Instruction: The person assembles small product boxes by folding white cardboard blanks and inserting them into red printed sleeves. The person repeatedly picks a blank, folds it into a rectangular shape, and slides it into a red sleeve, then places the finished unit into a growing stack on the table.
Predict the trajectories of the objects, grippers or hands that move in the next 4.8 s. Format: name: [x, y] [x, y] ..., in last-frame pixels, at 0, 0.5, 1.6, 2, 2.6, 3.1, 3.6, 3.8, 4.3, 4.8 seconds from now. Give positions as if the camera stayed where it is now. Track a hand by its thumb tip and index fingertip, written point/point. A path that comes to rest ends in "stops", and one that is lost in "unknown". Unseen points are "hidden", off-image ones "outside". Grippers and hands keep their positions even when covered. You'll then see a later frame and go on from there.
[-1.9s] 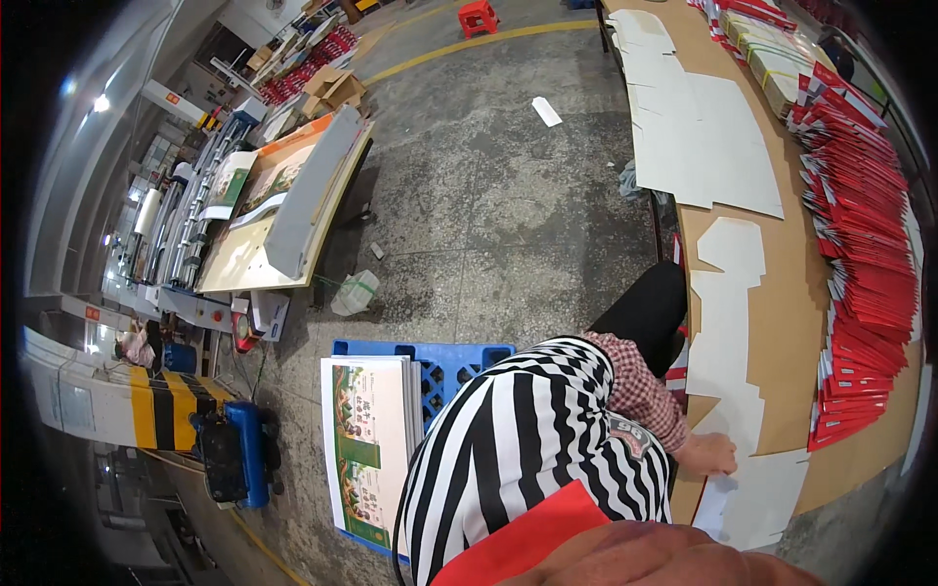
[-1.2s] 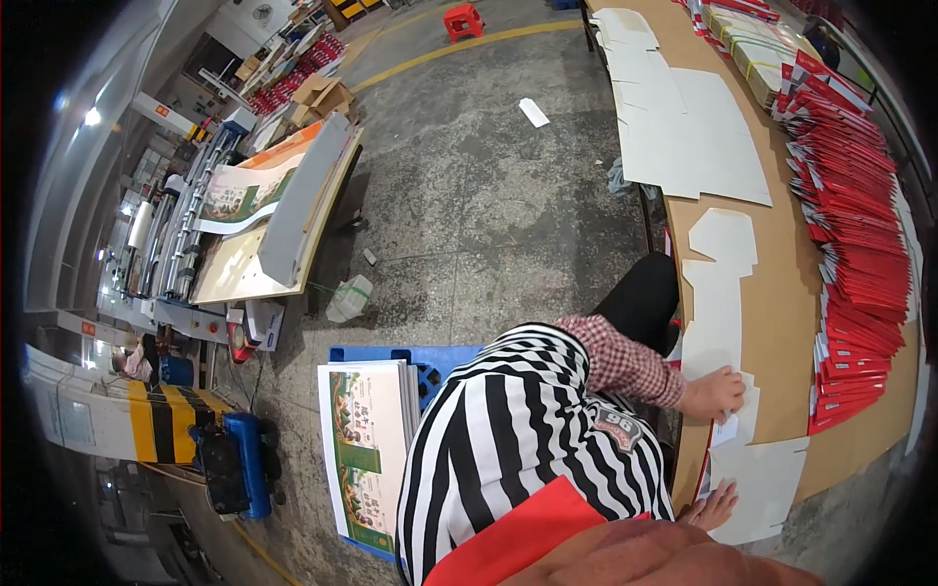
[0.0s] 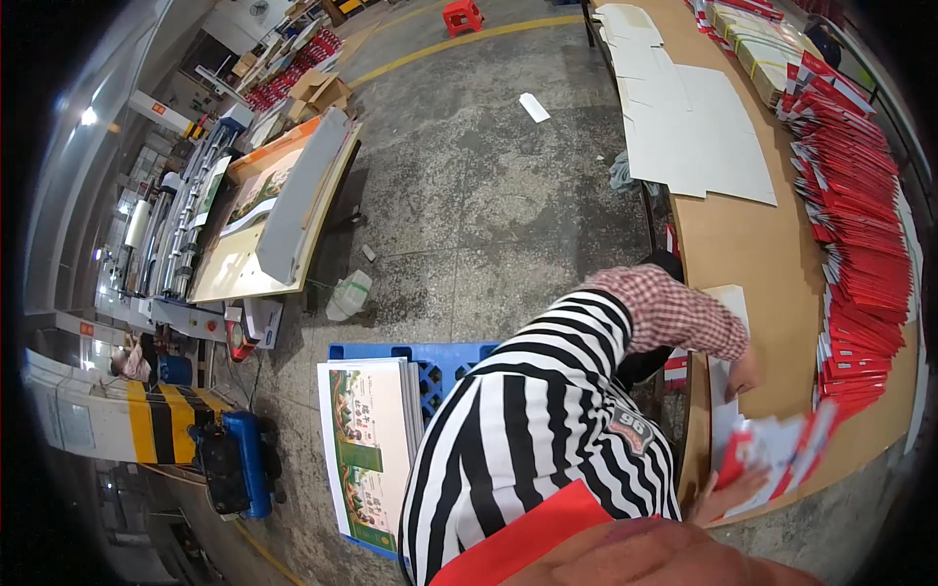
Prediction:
red and white cardboard box blank: [759, 447] [764, 439] [748, 452] [747, 463] [749, 464] [748, 463] [752, 475] [774, 479] [843, 421] [843, 421]
left hand: [722, 400]/[727, 387] [704, 374]/[717, 369] [700, 329]/[696, 314] [713, 386]/[733, 365] [698, 430]/[746, 406] [728, 414]/[754, 408] [737, 405]/[766, 382] [736, 376]/[759, 350] [735, 317]/[749, 302] [653, 178]/[663, 176]
right hand: [721, 468]/[761, 463] [722, 406]/[739, 390] [692, 425]/[711, 404] [688, 426]/[711, 404] [690, 452]/[731, 438] [710, 526]/[721, 527] [713, 542]/[735, 535] [754, 548]/[782, 536] [835, 442]/[835, 440] [781, 476]/[783, 470]

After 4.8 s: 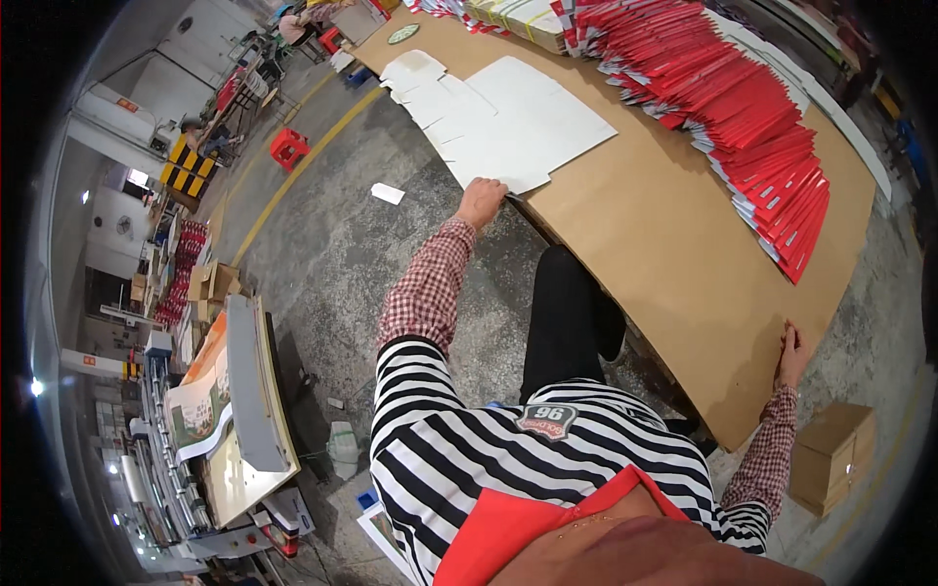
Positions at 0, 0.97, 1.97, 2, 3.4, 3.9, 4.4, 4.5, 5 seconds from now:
red and white cardboard box blank: [498, 125] [707, 343] [727, 344] [728, 342] [738, 344] [726, 340] [721, 346] [721, 351] [730, 352]
left hand: [495, 200]/[501, 191] [652, 383]/[705, 359] [699, 366]/[702, 360] [704, 365]/[708, 359] [651, 396]/[687, 374] [656, 316]/[654, 301] [592, 325]/[624, 308] [598, 311]/[605, 276] [669, 364]/[696, 316]
right hand: [789, 328]/[787, 321] [717, 438]/[742, 413] [742, 437]/[758, 419] [747, 430]/[766, 413] [715, 394]/[744, 358] [713, 378]/[732, 355] [655, 367]/[667, 332] [654, 372]/[666, 337] [669, 383]/[682, 347]

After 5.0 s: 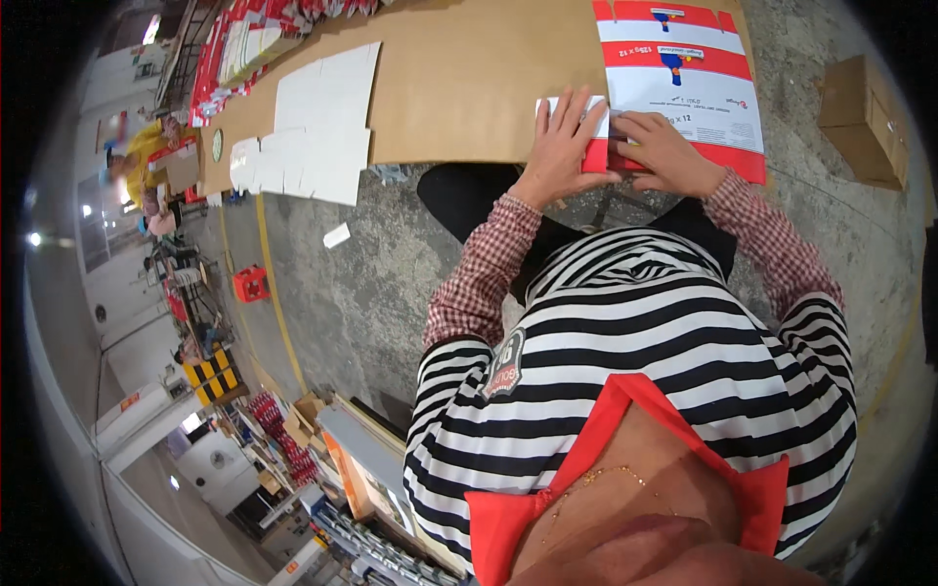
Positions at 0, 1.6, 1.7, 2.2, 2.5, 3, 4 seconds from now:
red and white cardboard box blank: [671, 100] outside outside outside outside outside outside
row of folded red boxes: [300, 12] [300, 12] [300, 12] outside outside outside outside
left hand: [613, 167]/[591, 103] [562, 120]/[539, 96] [563, 115]/[544, 93] outside outside outside outside
right hand: [634, 180]/[611, 139] outside outside outside outside outside outside

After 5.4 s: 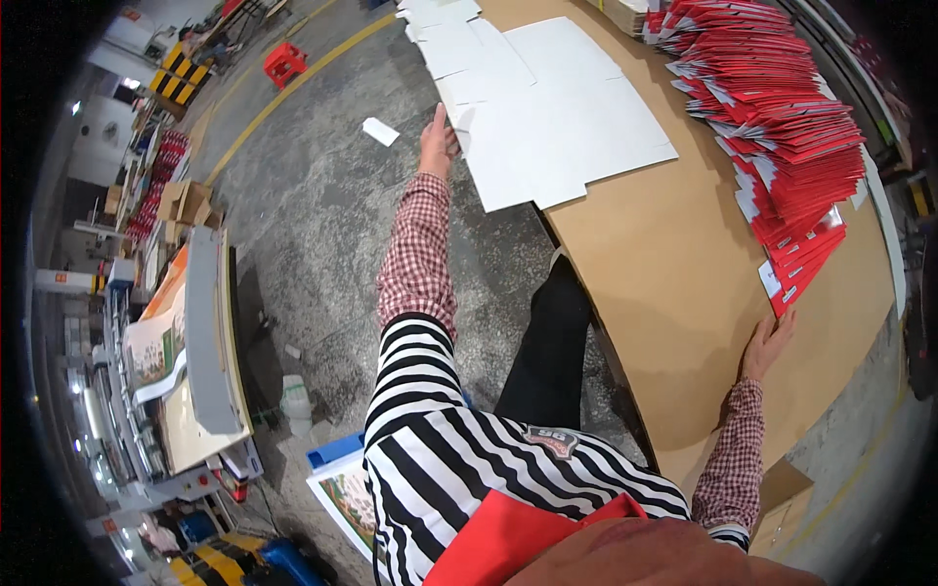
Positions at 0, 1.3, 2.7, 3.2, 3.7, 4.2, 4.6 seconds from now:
red and white cardboard box blank: [542, 110] [608, 235] [714, 445] [715, 449] [709, 495] [734, 469] [731, 456]
stack of white cardboard blanks: [539, 113] [598, 227] [590, 223] stops
left hand: [443, 110]/[440, 123] [475, 211]/[475, 210] [663, 427]/[685, 413] [658, 481]/[702, 452] [638, 541]/[700, 514] [677, 422]/[683, 409] [646, 408]/[663, 403]
right hand: [767, 317]/[790, 306] [596, 331]/[598, 308] [671, 488]/[696, 469] [677, 483]/[702, 468] [699, 517]/[719, 514] [702, 490]/[744, 478] [677, 456]/[698, 430]

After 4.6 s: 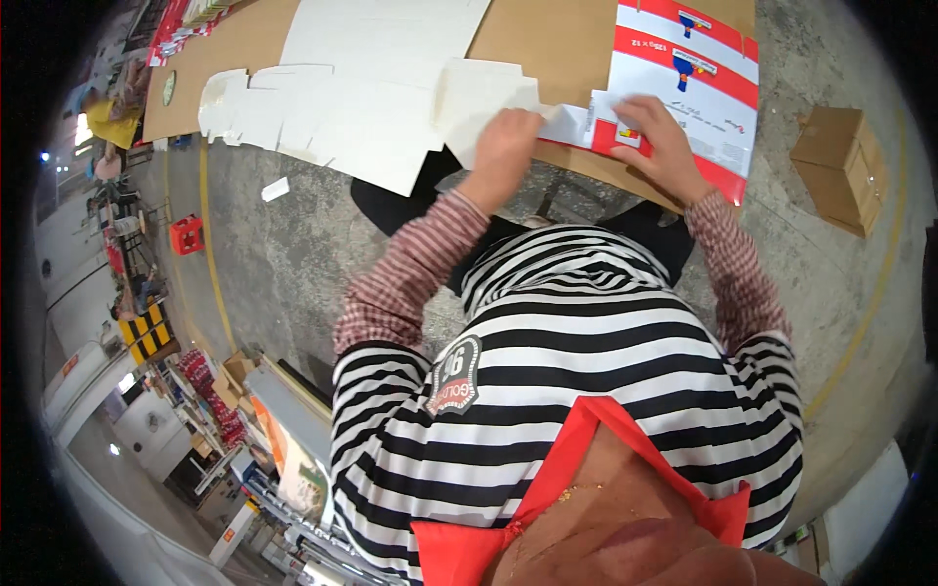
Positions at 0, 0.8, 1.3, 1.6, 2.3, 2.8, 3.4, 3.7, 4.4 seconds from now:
red and white cardboard box blank: [663, 100] [674, 136] [694, 134] [699, 131] [725, 112] [660, 61] outside outside hidden
red and white cardboard box blank: [359, 88] [359, 88] [359, 88] [359, 88] [359, 88] [359, 88] [301, 67] [428, 87] [660, 116]
left hand: [531, 140]/[536, 120] [489, 135]/[486, 133] [614, 204]/[615, 108] [618, 192]/[616, 105] [622, 125]/[626, 87] [459, 131]/[419, 99] [387, 159]/[387, 139] [588, 200]/[608, 168] [639, 161]/[661, 137]
right hand: [615, 152]/[613, 111] [601, 196]/[589, 159] [642, 198]/[632, 145] [648, 195]/[651, 137] [768, 213]/[758, 188] [760, 98]/[748, 59] outside [655, 150]/[637, 112] [716, 168]/[737, 137]

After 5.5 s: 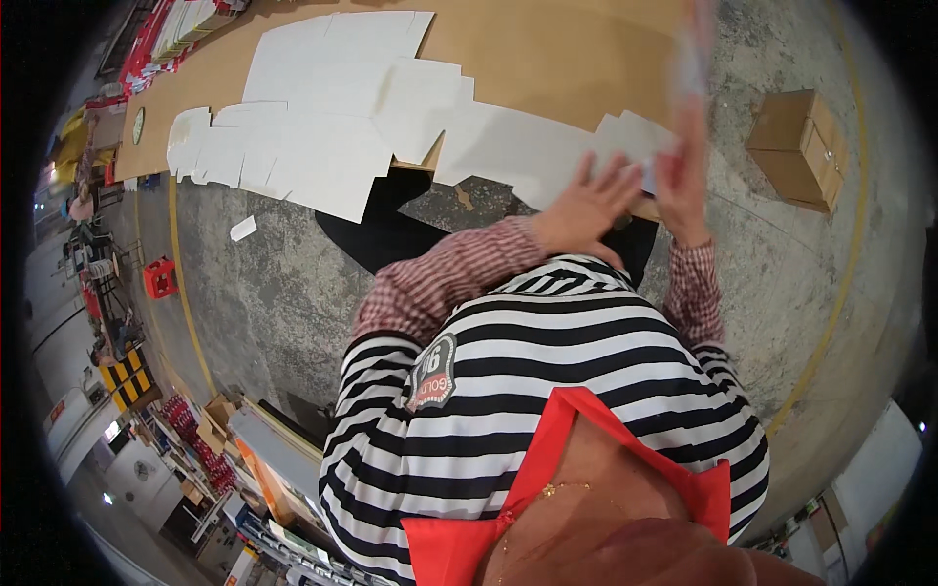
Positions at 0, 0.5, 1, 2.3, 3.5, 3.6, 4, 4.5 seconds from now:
red and white cardboard box blank: [623, 146] [608, 106] [625, 110] [638, 120] outside outside outside outside
red and white cardboard box blank: [300, 125] [300, 125] [300, 125] [300, 125] [317, 104] [321, 98] [392, 75] [555, 110]
left hand: [618, 259]/[639, 177] [532, 123]/[517, 111] [479, 202]/[502, 159] [569, 188]/[561, 117] [389, 196]/[359, 170] [375, 202]/[354, 175] [467, 170]/[477, 144] [573, 148]/[562, 136]
right hand: [661, 150]/[688, 106] [604, 166]/[615, 115] [549, 183]/[535, 146] [588, 195]/[591, 143] outside outside [574, 96]/[554, 59] [691, 169]/[704, 150]

